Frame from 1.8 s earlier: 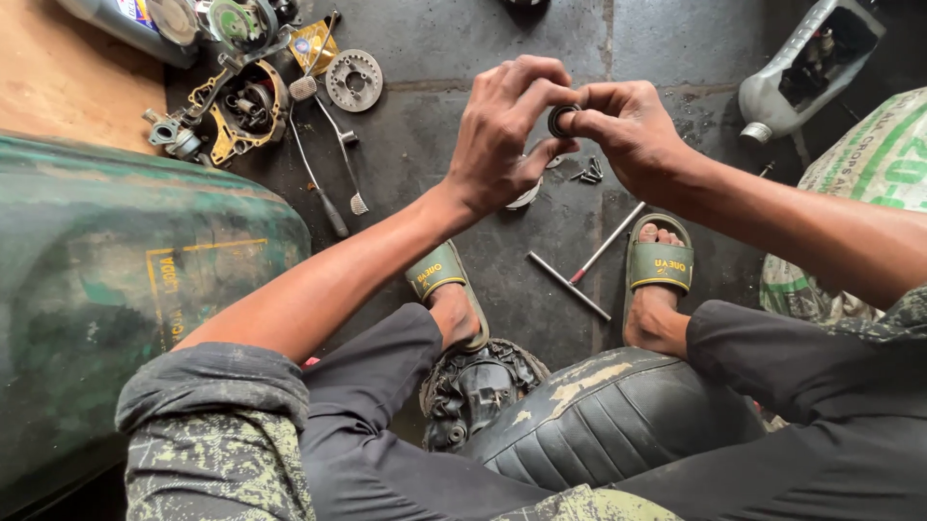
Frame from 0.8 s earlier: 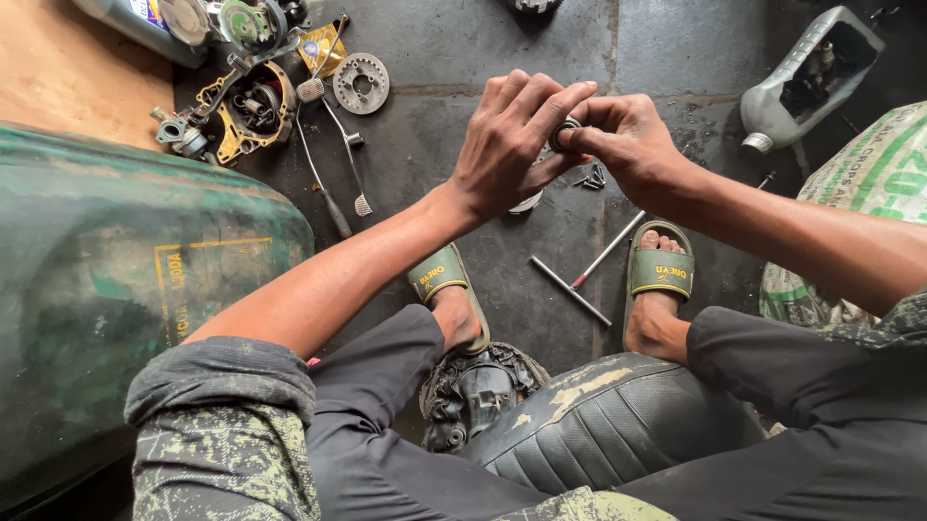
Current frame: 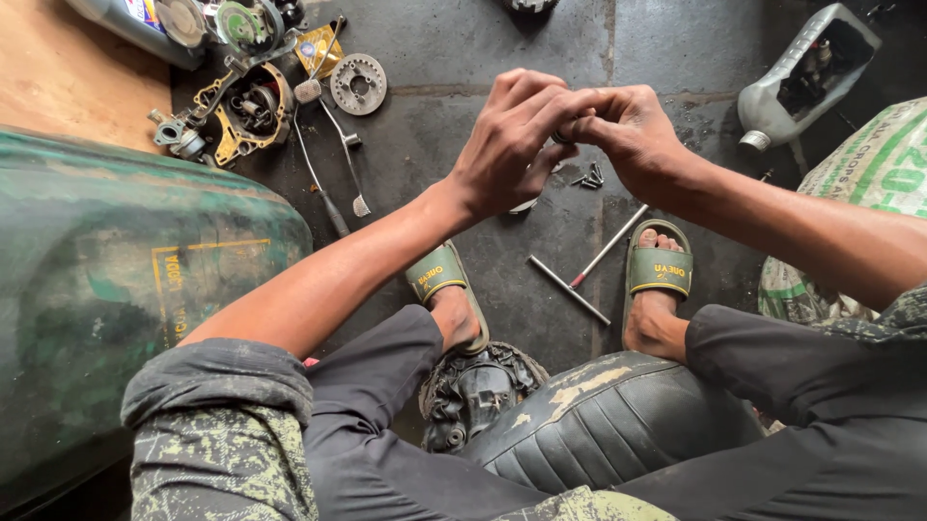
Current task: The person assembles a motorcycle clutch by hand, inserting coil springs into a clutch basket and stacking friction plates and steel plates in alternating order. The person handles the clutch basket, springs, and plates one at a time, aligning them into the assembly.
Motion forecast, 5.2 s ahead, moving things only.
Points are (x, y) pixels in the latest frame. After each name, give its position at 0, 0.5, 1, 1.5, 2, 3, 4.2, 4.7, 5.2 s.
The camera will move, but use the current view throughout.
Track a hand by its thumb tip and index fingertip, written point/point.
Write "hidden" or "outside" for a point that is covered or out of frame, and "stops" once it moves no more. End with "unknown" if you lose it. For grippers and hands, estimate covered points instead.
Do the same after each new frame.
small ball bearing: (562, 132) (562, 125) (575, 116) (571, 113) (568, 113) (543, 112) (548, 98) (587, 98) (594, 102)
round clutch lifter plate with holes: (549, 158) (549, 158) (549, 158) (549, 158) (549, 158) (549, 158) (548, 76) (581, 127) (609, 107)
left hand: (578, 155)/(593, 96) (583, 150)/(574, 71) (569, 154)/(583, 56) (564, 137)/(558, 43) (569, 137)/(563, 54) (544, 137)/(562, 58) (549, 126)/(560, 61) (582, 127)/(597, 53) (584, 115)/(582, 74)
right hand: (569, 128)/(560, 126) (566, 126)/(559, 122) (577, 118)/(571, 114) (577, 113)/(560, 101) (575, 116)/(558, 109) (589, 106)/(587, 76) (580, 54)/(574, 39) (627, 77)/(613, 54) (603, 115)/(611, 68)

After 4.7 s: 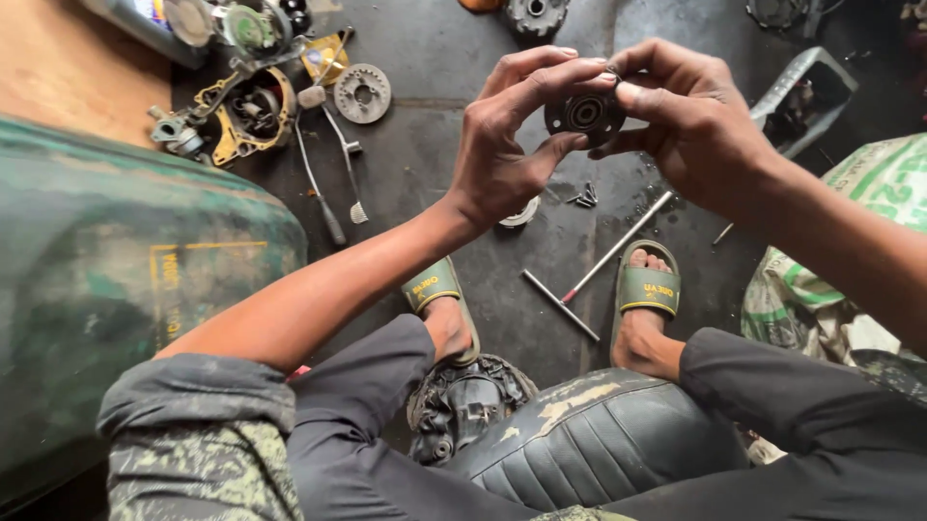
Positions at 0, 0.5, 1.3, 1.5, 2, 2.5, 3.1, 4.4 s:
small ball bearing: (585, 111) (591, 115) (589, 112) (599, 110) (623, 126) (622, 131) (616, 136) (600, 121)
round clutch lifter plate with holes: (584, 113) (596, 106) (595, 104) (603, 99) (617, 119) (615, 122) (611, 127) (602, 112)
left hand: (580, 138)/(595, 68) (582, 126)/(581, 88) (580, 113)/(568, 90) (603, 145)/(602, 72) (611, 194)/(617, 91) (617, 198)/(618, 90) (605, 183)/(623, 79) (605, 183)/(610, 73)
right hand: (623, 93)/(610, 72) (600, 127)/(608, 84) (596, 126)/(600, 97) (607, 120)/(617, 84) (640, 122)/(631, 95) (634, 134)/(624, 87) (631, 130)/(639, 80) (612, 116)/(631, 65)

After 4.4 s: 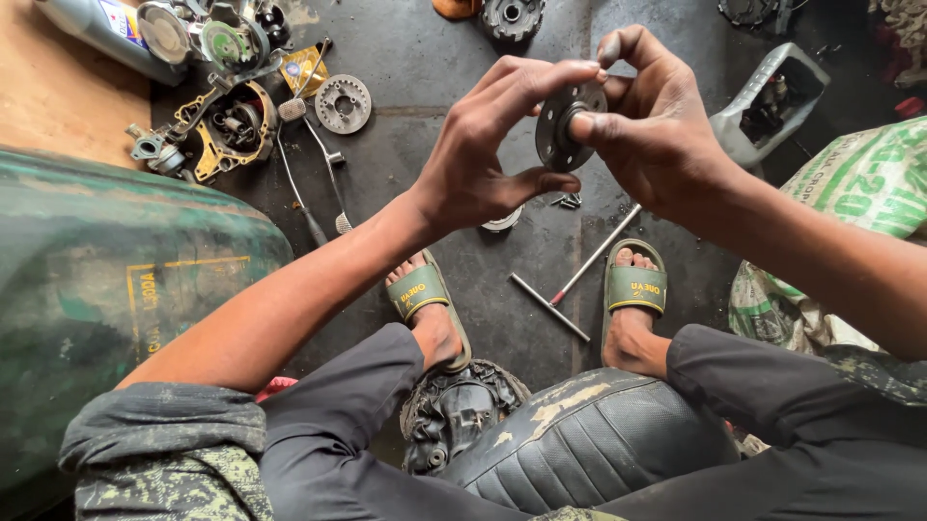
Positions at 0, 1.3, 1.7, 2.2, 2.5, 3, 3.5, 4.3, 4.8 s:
small ball bearing: (577, 124) hidden hidden hidden hidden hidden (554, 158) stops
round clutch lifter plate with holes: (571, 124) (557, 112) (564, 116) (569, 124) (570, 117) (592, 189) (554, 157) (544, 159) (544, 161)
left hand: (584, 189)/(582, 77) (589, 178)/(543, 30) (585, 186)/(546, 31) (572, 178)/(572, 44) (595, 181)/(560, 24) (486, 203)/(495, 133) (439, 219)/(442, 180) (438, 213)/(440, 178) (438, 211)/(436, 177)
right hand: (588, 120)/(607, 66) (584, 129)/(571, 94) (596, 123)/(578, 93) (598, 120)/(575, 106) (592, 108)/(578, 85) (591, 184)/(591, 170) (555, 156)/(562, 140) (551, 154)/(559, 137) (509, 194)/(501, 174)

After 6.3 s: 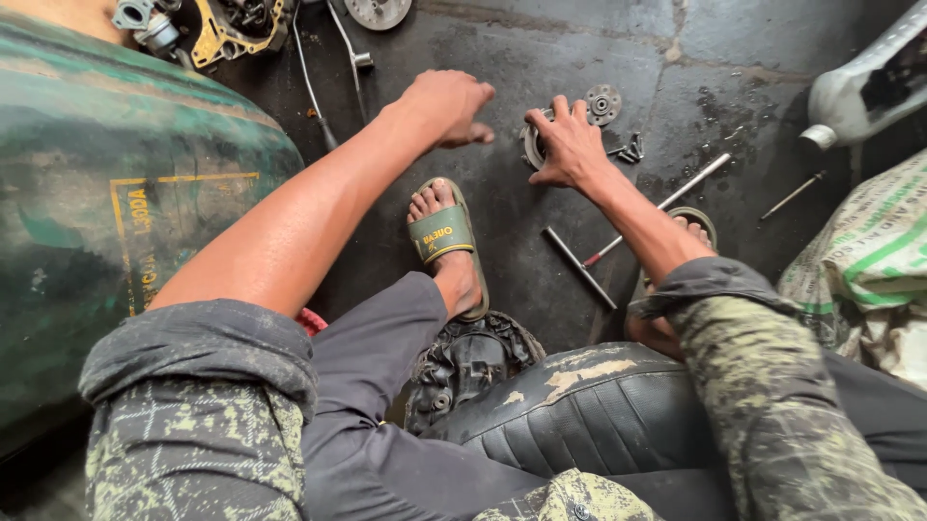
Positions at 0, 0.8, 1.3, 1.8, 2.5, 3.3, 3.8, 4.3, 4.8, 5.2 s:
clutch hub with stacked plates: (550, 142) (723, 209) (709, 213) (682, 198) (662, 198) (668, 196) (672, 203) (660, 201) stops
coil spring: hidden hidden hidden (703, 177) (743, 244) (793, 188) hidden hidden hidden hidden
coil spring: hidden hidden hidden hidden (658, 191) (665, 189) (673, 197) (726, 221) (732, 225) (729, 210)
coil spring: hidden hidden hidden (667, 216) (645, 216) (652, 214) (661, 222) (650, 220) stops
coil spring: hidden hidden hidden (640, 223) (618, 223) (625, 221) (631, 227) (623, 227) stops
coil spring: hidden hidden hidden (626, 203) (607, 206) (612, 204) (621, 209) (614, 209) stops
left hand: (487, 141)/(483, 99) (673, 128)/(717, 112) (677, 142)/(712, 118) (633, 141)/(658, 117) (612, 145)/(635, 123) (619, 143)/(641, 120) (629, 145)/(656, 124) (621, 147)/(643, 127) stops
right hand: (537, 182)/(529, 116) (697, 282)/(781, 101) (739, 215)/(735, 160) (715, 200)/(722, 164) (781, 255)/(770, 220) (804, 170)/(768, 171) (693, 219)/(675, 185) (749, 251)/(749, 202) (763, 237)/(757, 199) (758, 222)/(754, 190)

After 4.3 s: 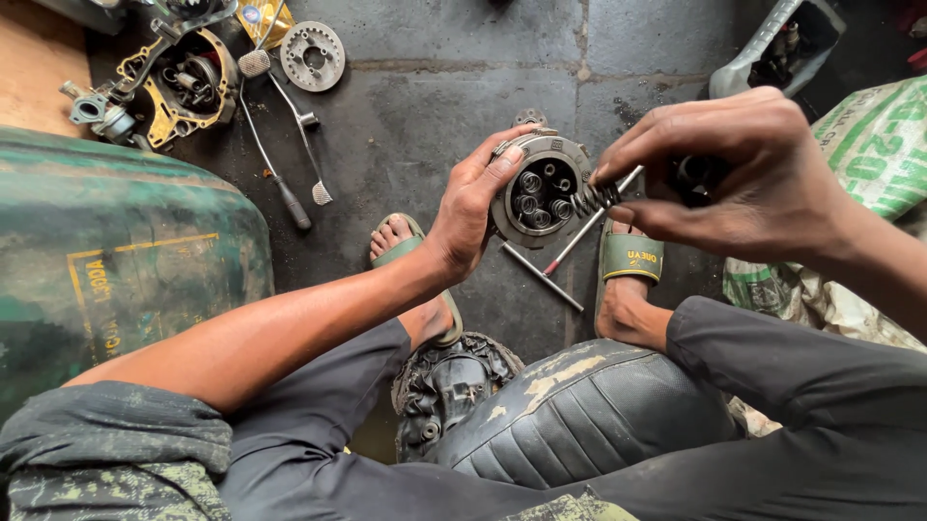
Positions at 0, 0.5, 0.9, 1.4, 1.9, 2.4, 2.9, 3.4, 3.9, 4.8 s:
clutch hub with stacked plates: (540, 190) (538, 192) (537, 192) (537, 193) (528, 165) (506, 167) (495, 133) (446, 107) (461, 133) (457, 135)
coil spring: (594, 197) (600, 199) (601, 187) (596, 170) hidden hidden hidden hidden hidden hidden
coil spring: (561, 210) (559, 211) (559, 212) (559, 210) (553, 197) (545, 179) (534, 153) (563, 106) (559, 144) (551, 168)
coil spring: (539, 220) (537, 220) (537, 222) (535, 220) hidden hidden hidden (475, 144) (481, 176) (477, 179)
coil spring: (527, 205) (523, 206) (522, 207) (522, 203) (511, 193) (496, 179) (494, 153) (448, 131) (455, 162) (451, 165)
left hand: (515, 150)/(539, 129) (513, 152)/(537, 131) (513, 152)/(536, 133) (511, 150)/(535, 130) (495, 124)/(521, 105) (441, 117)/(473, 81) (433, 107)/(449, 14) (387, 87)/(433, 42) (393, 114)/(444, 66) (389, 113)/(441, 65)
right hand: (620, 219)/(606, 177) (627, 205)/(615, 173) (625, 193)/(618, 166) (613, 159)/(590, 156) (562, 209)/(571, 176) (546, 209)/(531, 173) (549, 172)/(529, 133) (593, 94)/(562, 79) (593, 109)/(579, 137) (570, 141)/(553, 140)

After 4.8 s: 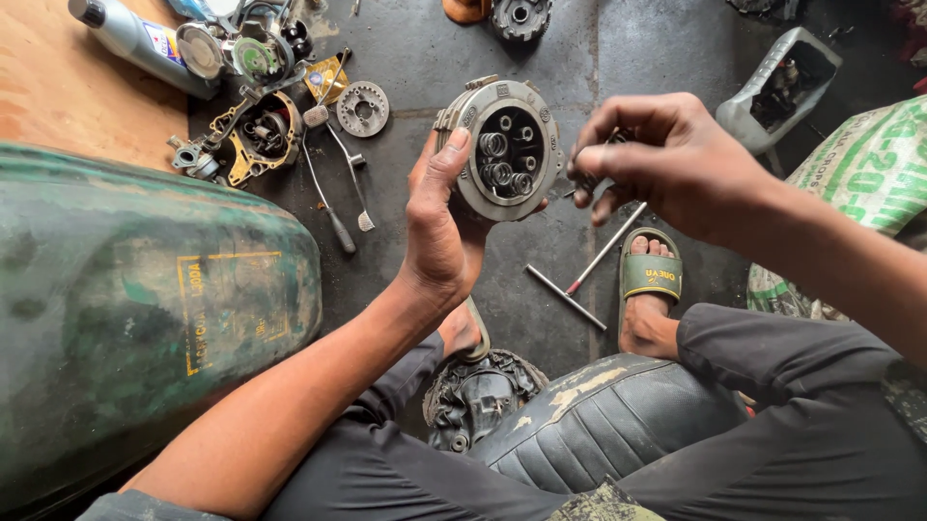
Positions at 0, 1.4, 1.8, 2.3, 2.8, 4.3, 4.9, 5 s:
coil spring: (521, 184) (561, 199) (563, 205) (576, 206) (591, 203) hidden hidden hidden
coil spring: (501, 174) (501, 174) (500, 175) (502, 178) (503, 180) (556, 210) (573, 178) (586, 161)
left hand: (456, 134)/(492, 100) (456, 134)/(486, 105) (458, 138)/(485, 105) (458, 138)/(494, 104) (462, 140)/(498, 106) (464, 140)/(488, 113) (468, 142)/(494, 114) (472, 144)/(498, 119)
right hand: (597, 152)/(583, 153) (584, 214)/(562, 181) (591, 224)/(569, 190) (593, 215)/(595, 198) (598, 194)/(630, 195) (581, 222)/(563, 191) (588, 193)/(578, 175) (611, 157)/(579, 154)

